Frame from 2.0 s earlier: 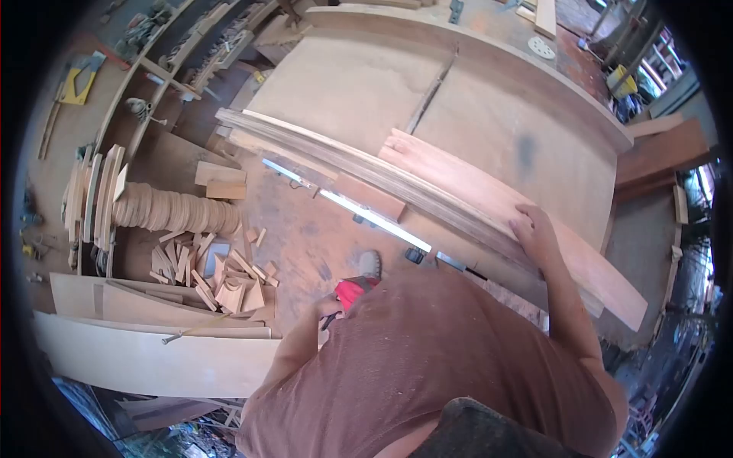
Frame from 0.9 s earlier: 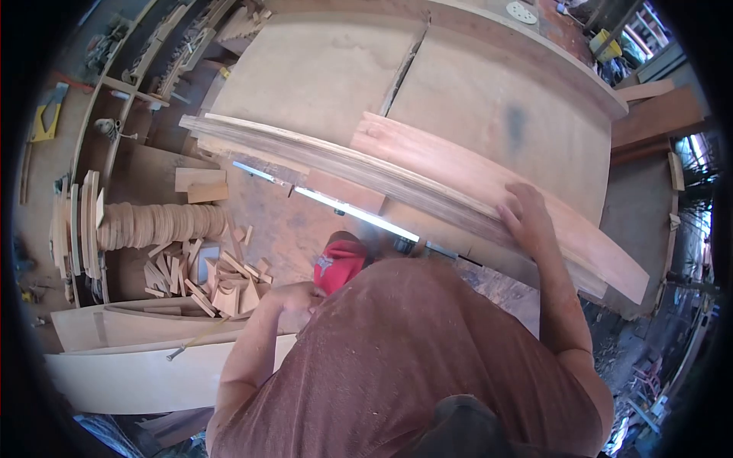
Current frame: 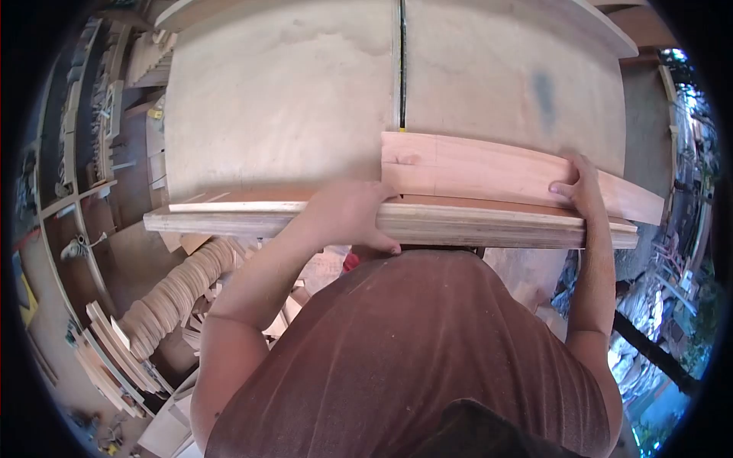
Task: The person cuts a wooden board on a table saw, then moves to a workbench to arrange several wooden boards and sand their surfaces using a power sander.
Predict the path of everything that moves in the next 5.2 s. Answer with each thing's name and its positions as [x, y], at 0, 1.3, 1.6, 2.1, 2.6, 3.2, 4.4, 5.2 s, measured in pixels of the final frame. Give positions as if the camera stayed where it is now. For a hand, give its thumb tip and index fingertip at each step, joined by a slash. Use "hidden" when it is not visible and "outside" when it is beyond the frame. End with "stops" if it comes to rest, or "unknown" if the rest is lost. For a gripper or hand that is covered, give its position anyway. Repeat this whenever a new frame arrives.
long pinkish wooden board: [515, 174] [511, 192] [515, 171] [522, 141] [520, 146] [498, 127] [577, 158] [577, 158]
plywood crosscut sled: [401, 109] [401, 104] [405, 87] [408, 78] [403, 78] [401, 75] [416, 57] [416, 57]
left hand: [392, 247]/[389, 196] [389, 241]/[387, 192] [391, 244]/[391, 194] [399, 248]/[397, 197] [407, 247]/[394, 201] [407, 248]/[379, 212] [314, 313]/[314, 307] [382, 297]/[376, 291]
right hand: [554, 188]/[565, 153] [556, 187]/[568, 153] [555, 187]/[568, 153] [553, 187]/[569, 155] [552, 175]/[563, 143] [501, 219]/[496, 175] [404, 311]/[407, 278] [500, 315]/[504, 303]

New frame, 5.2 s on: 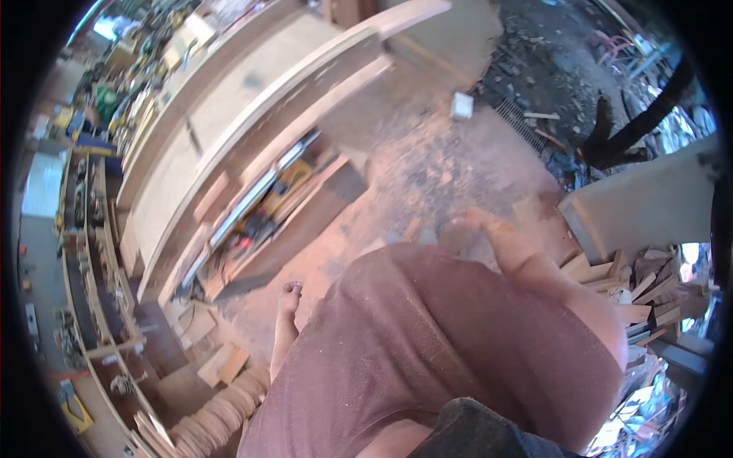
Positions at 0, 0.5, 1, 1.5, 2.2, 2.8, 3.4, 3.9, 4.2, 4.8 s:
plywood crosscut sled: [212, 143] [212, 143] [212, 143] [212, 143] [212, 143] [212, 143] [212, 143] [212, 143] [212, 143] [214, 159]
small flat wood block: hidden hidden hidden hidden hidden outside outside [197, 120] [195, 127] [201, 134]
left hand: [300, 280]/[298, 282] [320, 69]/[320, 69] outside [343, 44]/[321, 57] [353, 33]/[338, 46] [378, 26]/[348, 33] [303, 99]/[290, 92] [199, 252]/[190, 249] [153, 220]/[147, 216] [163, 218]/[162, 216]
right hand: [451, 221]/[452, 212] [502, 152]/[502, 155] [524, 99]/[524, 104] outside outside outside [349, 3]/[340, 6] [202, 117]/[202, 119] [199, 120]/[197, 119] [209, 123]/[200, 127]

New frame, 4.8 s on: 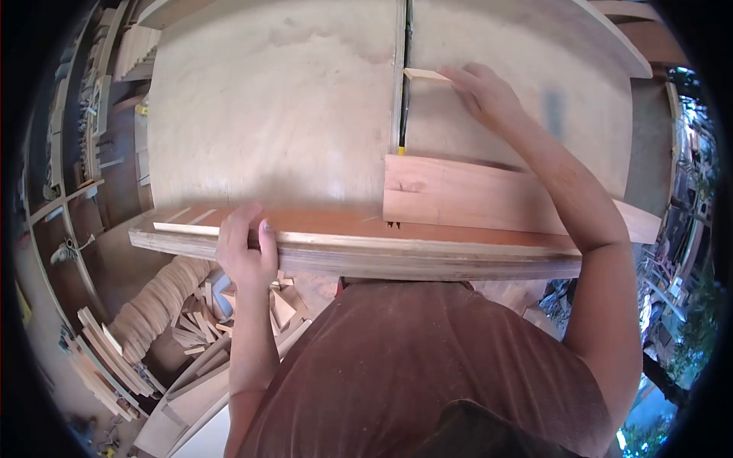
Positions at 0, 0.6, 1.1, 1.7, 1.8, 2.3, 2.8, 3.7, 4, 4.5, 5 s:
long pinkish wooden board: [510, 199] [510, 199] [510, 199] [510, 199] [510, 199] [504, 193] [506, 192] [532, 192] [512, 204] [504, 212] [499, 205]
plywood crosscut sled: [401, 120] [400, 127] [404, 115] [407, 98] stops
small flat wood block: [429, 76] [433, 97] [442, 90] [441, 98] [442, 99] [444, 109] [447, 111] [624, 113] [633, 170] [641, 170] [639, 169]
left hand: [263, 219]/[260, 208] [268, 214]/[265, 206] [262, 204]/[262, 200] [369, 197]/[355, 192] [394, 197]/[372, 201] [400, 198]/[380, 197] [399, 199]/[380, 199] [404, 191]/[389, 191] [395, 184]/[377, 186] stops
right hand: [463, 83]/[443, 67] [465, 93]/[437, 77] [472, 92]/[444, 76] [470, 89]/[444, 77] [471, 89]/[443, 76] [473, 91]/[440, 76] [476, 91]/[441, 77] [618, 111]/[620, 111] [632, 171]/[629, 171] [629, 164]/[631, 165] [628, 164]/[631, 167]

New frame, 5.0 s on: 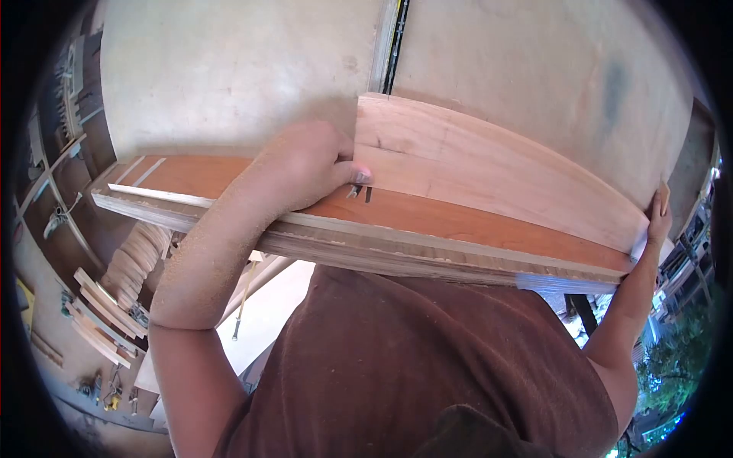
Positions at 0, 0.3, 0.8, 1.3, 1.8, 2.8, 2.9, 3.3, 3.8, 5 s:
long pinkish wooden board: [504, 177] [507, 179] [509, 189] [511, 188] [514, 187] [507, 180] [524, 182] [587, 224] [564, 179] [518, 164]
small flat wood block: [664, 199] [664, 200] [664, 200] [665, 201] [665, 201] [662, 197] [661, 176] [624, 113] stops
left hand: [367, 171]/[340, 172] [365, 174]/[337, 173] [367, 172]/[336, 172] [368, 179]/[341, 169] [368, 176]/[343, 169] [368, 174]/[341, 172] [372, 180]/[351, 174] [380, 180]/[356, 169] [372, 176]/[374, 150] [382, 161]/[359, 142]
right hand: [657, 191]/[657, 193] [657, 192]/[657, 195] [657, 192]/[657, 194] [657, 193]/[657, 196] [657, 193]/[657, 196] [652, 192]/[659, 185] [657, 177]/[664, 169] [623, 165]/[658, 147] [643, 204]/[645, 199] [652, 200]/[649, 206]

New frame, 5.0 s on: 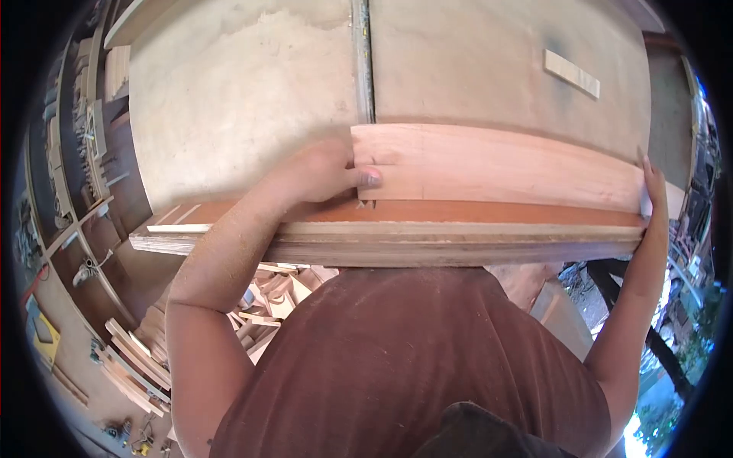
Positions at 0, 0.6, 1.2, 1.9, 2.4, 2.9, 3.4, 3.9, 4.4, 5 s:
long pinkish wooden board: [510, 167] [501, 182] [504, 182] [511, 181] [512, 182] [510, 182] [511, 183] [511, 183] [512, 179] [490, 159]
left hand: [378, 175]/[359, 168] [376, 179]/[341, 184] stops
right hand: [643, 153]/[644, 162] [647, 161]/[646, 167] [647, 161]/[647, 167] [649, 163]/[649, 172] [650, 163]/[650, 176] [650, 162]/[649, 174] [650, 163]/[651, 176] [649, 163]/[650, 175] [649, 160]/[650, 173] [581, 163]/[585, 138]

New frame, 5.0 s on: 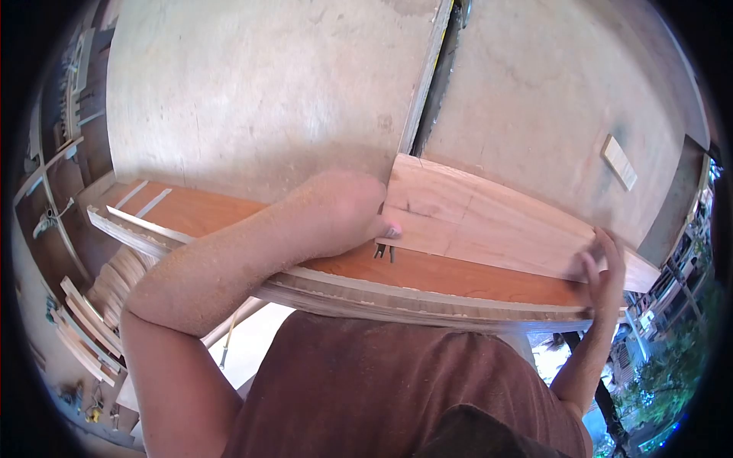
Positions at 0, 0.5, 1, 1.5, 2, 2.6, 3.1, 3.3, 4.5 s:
long pinkish wooden board: [525, 232] [525, 231] [524, 231] [565, 280] [579, 245] [574, 255] [574, 238] [577, 232] [585, 272]
plywood crosscut sled: [424, 124] [424, 124] [424, 124] [429, 108] [437, 92] [429, 99] [432, 86] [432, 86] [488, 233]
left hand: [395, 227]/[359, 215] [396, 228]/[355, 221] [394, 229]/[351, 225] [468, 277]/[418, 236] [494, 324]/[500, 305] [477, 344]/[478, 330] [374, 293]/[370, 287] [303, 213]/[312, 199] [551, 368]/[543, 362]
right hand: [593, 248]/[606, 227] [576, 253]/[595, 227] [575, 253]/[597, 227] [581, 255]/[603, 237] [565, 256]/[594, 228] [558, 263]/[583, 242] [567, 252]/[584, 226] [571, 250]/[584, 223] [552, 279]/[577, 246]

